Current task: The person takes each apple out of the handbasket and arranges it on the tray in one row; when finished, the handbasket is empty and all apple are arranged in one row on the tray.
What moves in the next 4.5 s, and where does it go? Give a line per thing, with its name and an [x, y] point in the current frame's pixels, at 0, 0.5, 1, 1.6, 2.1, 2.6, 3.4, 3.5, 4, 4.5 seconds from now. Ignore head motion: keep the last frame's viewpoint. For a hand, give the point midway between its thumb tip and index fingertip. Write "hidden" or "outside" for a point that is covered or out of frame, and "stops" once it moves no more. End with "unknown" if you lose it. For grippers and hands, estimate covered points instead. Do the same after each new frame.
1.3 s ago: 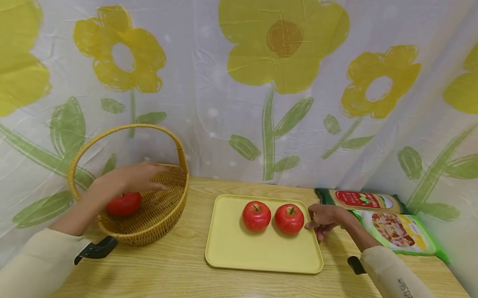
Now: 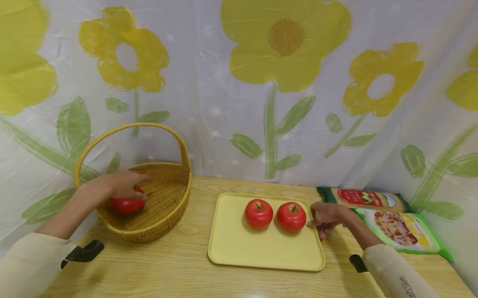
red apple: [127, 199] [127, 198] [128, 200] [127, 199] [130, 195] [135, 190] [154, 185] [160, 190] [186, 190] hidden
left hand: [148, 189] [140, 193] [139, 195] [137, 195] [137, 193] [144, 186] [161, 184] [167, 187] [191, 187] unknown

